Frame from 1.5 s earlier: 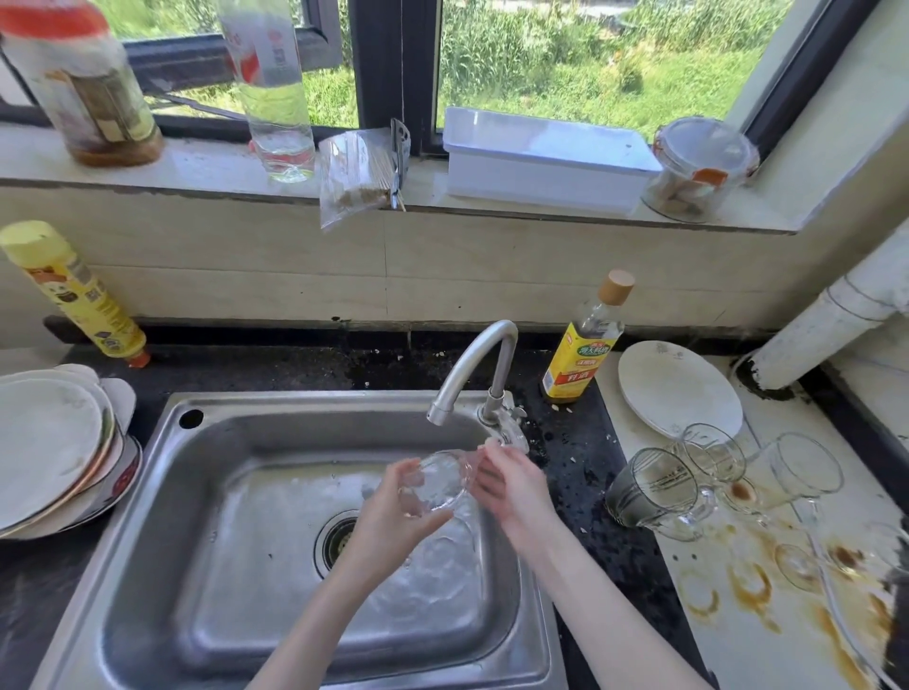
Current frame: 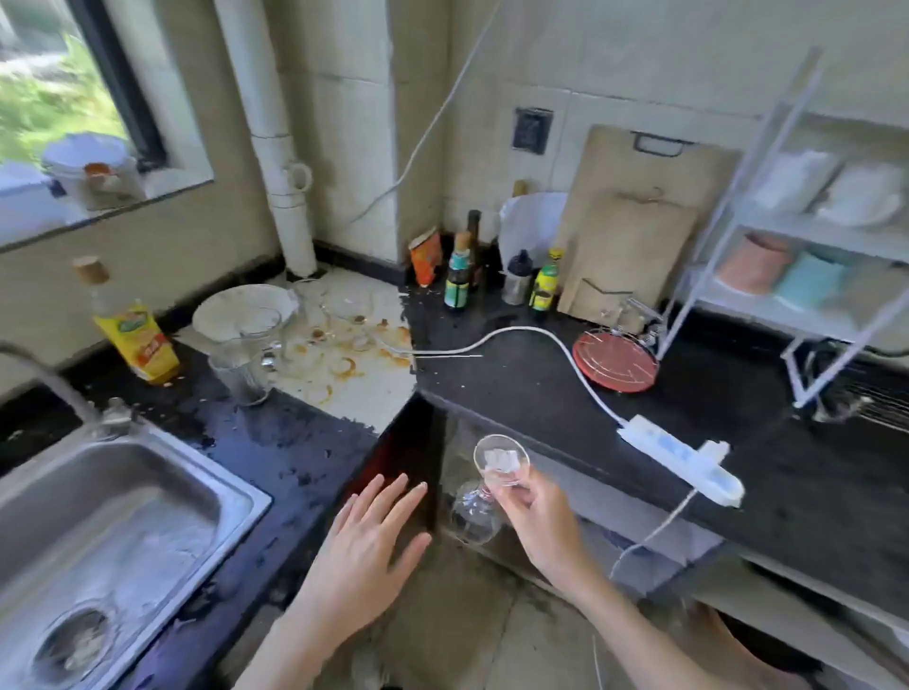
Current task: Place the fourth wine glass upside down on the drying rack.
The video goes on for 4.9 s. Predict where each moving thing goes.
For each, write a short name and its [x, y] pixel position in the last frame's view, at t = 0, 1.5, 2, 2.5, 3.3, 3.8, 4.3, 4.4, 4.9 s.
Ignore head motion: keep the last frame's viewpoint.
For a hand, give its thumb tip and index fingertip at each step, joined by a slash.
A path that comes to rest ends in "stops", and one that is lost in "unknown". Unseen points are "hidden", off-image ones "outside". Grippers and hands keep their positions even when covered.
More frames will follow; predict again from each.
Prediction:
clear wine glass: [486, 495] outside outside outside outside outside hidden hidden hidden
left hand: [428, 527]/[424, 493] outside outside outside outside outside [896, 610]/[797, 575] [830, 636]/[731, 602] [496, 519]/[425, 505]
right hand: [482, 480]/[480, 483] outside outside outside outside outside outside/[855, 514] [894, 594]/[791, 529] [566, 449]/[477, 400]

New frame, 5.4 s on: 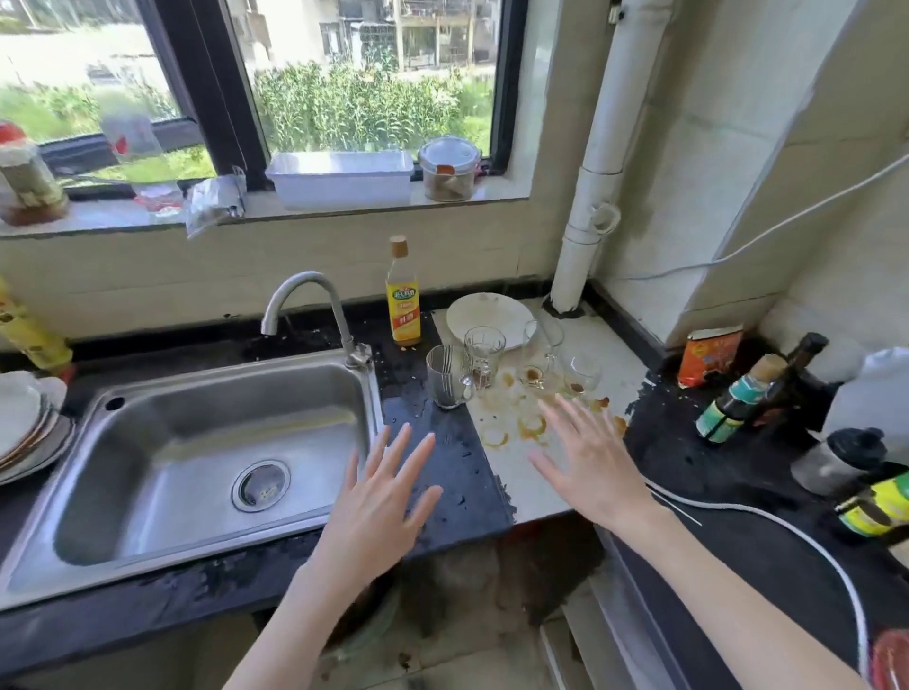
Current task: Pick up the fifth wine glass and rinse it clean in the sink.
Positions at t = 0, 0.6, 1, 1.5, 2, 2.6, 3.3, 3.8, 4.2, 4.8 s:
clear wine glass: [579, 378] [579, 378] [573, 385] [413, 396] [289, 432] [292, 406] [283, 422] [289, 429] [289, 423] [280, 393]
left hand: [434, 495]/[431, 420] [467, 368]/[457, 355] [500, 358]/[484, 337] [420, 409]/[407, 363] [296, 442]/[283, 409] [300, 400]/[281, 384] [293, 410]/[272, 392] [286, 400]/[288, 414] [290, 400]/[298, 420] [272, 353]/[279, 376]
right hand: [527, 445]/[537, 391] [563, 361]/[584, 326] [561, 378]/[570, 358] [399, 384]/[408, 353] [267, 411]/[299, 383] [353, 349]/[358, 347] [353, 391]/[352, 362] [315, 402]/[313, 413] [290, 405]/[295, 419] [279, 363]/[261, 384]

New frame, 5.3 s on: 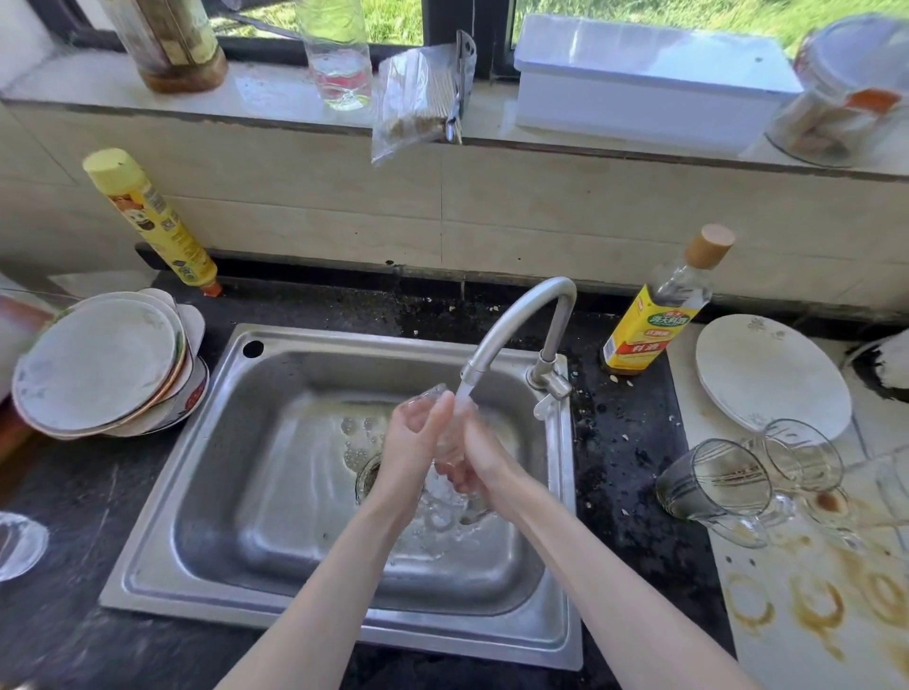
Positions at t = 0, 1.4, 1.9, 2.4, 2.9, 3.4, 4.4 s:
clear wine glass: [452, 444] [417, 435] [428, 430] [444, 428] [474, 433] [467, 429] [467, 435]
left hand: [453, 388]/[443, 402] [378, 402]/[419, 435] [392, 379]/[401, 397] [445, 383]/[429, 384] [452, 427]/[467, 410] [462, 449]/[455, 434] [462, 471]/[488, 470]
right hand: [458, 387]/[418, 434] [442, 417]/[433, 422] [471, 406]/[451, 438] [448, 449]/[446, 447] [482, 407]/[456, 426] [476, 406]/[456, 422] [472, 397]/[446, 428]

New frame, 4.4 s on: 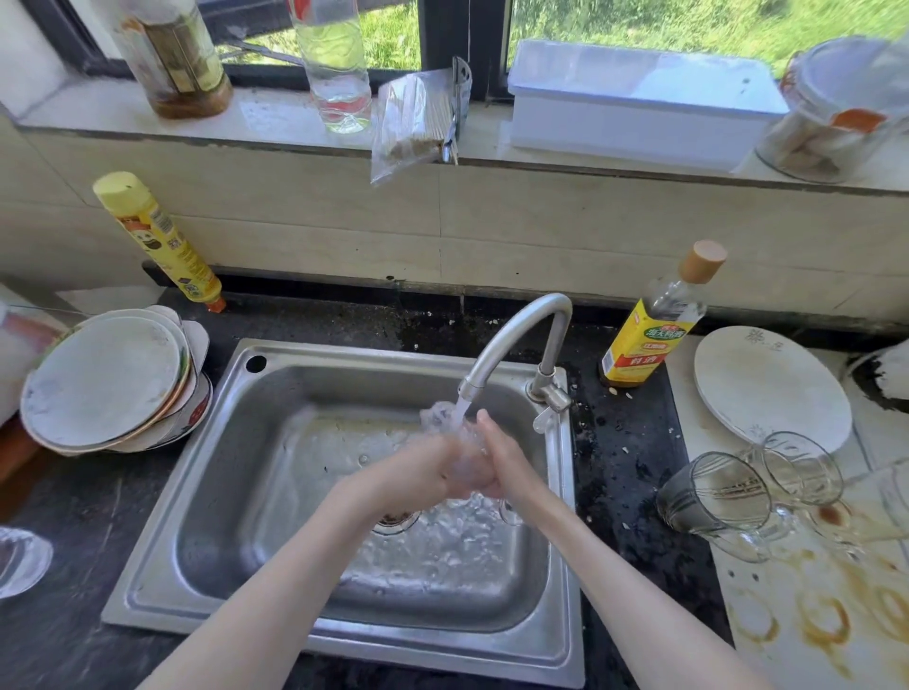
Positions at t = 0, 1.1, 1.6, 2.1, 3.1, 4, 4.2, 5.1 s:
clear wine glass: [466, 450] [452, 439] [462, 449] [476, 466] [466, 459] [468, 457] [465, 457] [457, 439]
left hand: [461, 486]/[486, 485] [466, 463]/[461, 457] [476, 484]/[480, 480] [460, 493]/[476, 498] [470, 471]/[449, 471] [457, 463]/[452, 468] [454, 463]/[449, 470] [452, 451]/[451, 459]
right hand: [471, 411]/[445, 442] [455, 424]/[437, 432] [473, 401]/[442, 431] [486, 411]/[456, 466] [476, 425]/[442, 467] [482, 414]/[431, 450] [481, 421]/[446, 453] [566, 403]/[545, 402]

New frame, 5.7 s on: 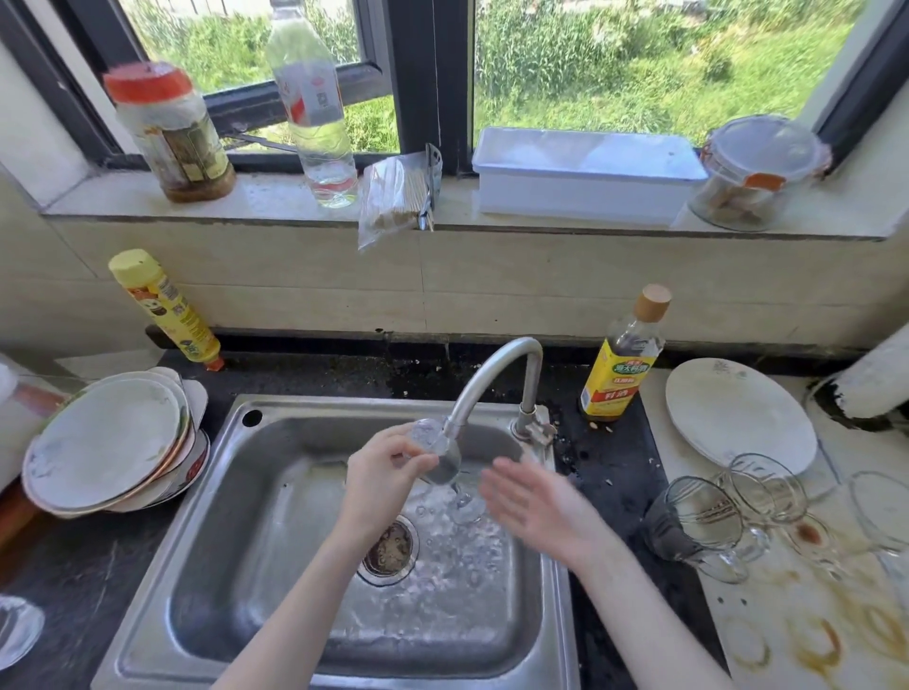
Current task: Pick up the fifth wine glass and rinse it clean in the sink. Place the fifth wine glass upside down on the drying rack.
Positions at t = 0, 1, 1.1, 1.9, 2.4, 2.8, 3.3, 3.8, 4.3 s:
clear wine glass: [442, 461] [462, 520] [463, 532] hidden hidden hidden hidden hidden hidden
left hand: [434, 458]/[435, 463] [459, 551]/[445, 502] [455, 558]/[444, 505] outside/[443, 640] unknown
right hand: [513, 458]/[487, 469] [472, 480]/[467, 480] [471, 493]/[467, 498] outside unknown

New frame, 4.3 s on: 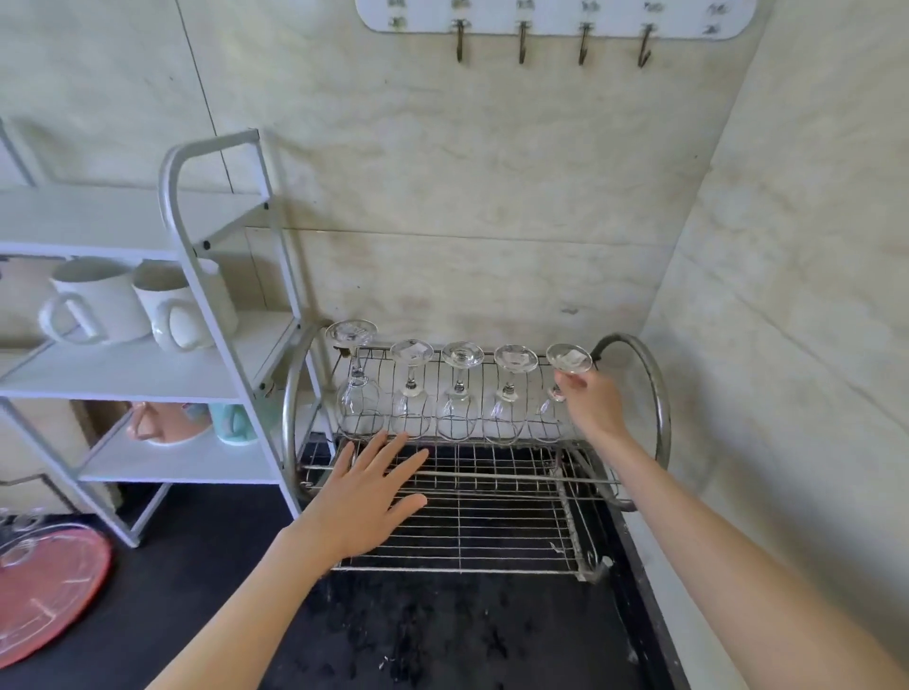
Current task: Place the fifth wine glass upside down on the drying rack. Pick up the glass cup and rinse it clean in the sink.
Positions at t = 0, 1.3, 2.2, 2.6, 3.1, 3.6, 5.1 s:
clear wine glass: [557, 398] [531, 543] hidden hidden hidden hidden hidden
left hand: [426, 501]/[430, 440] outside unknown
right hand: [559, 370]/[556, 380] outside unknown

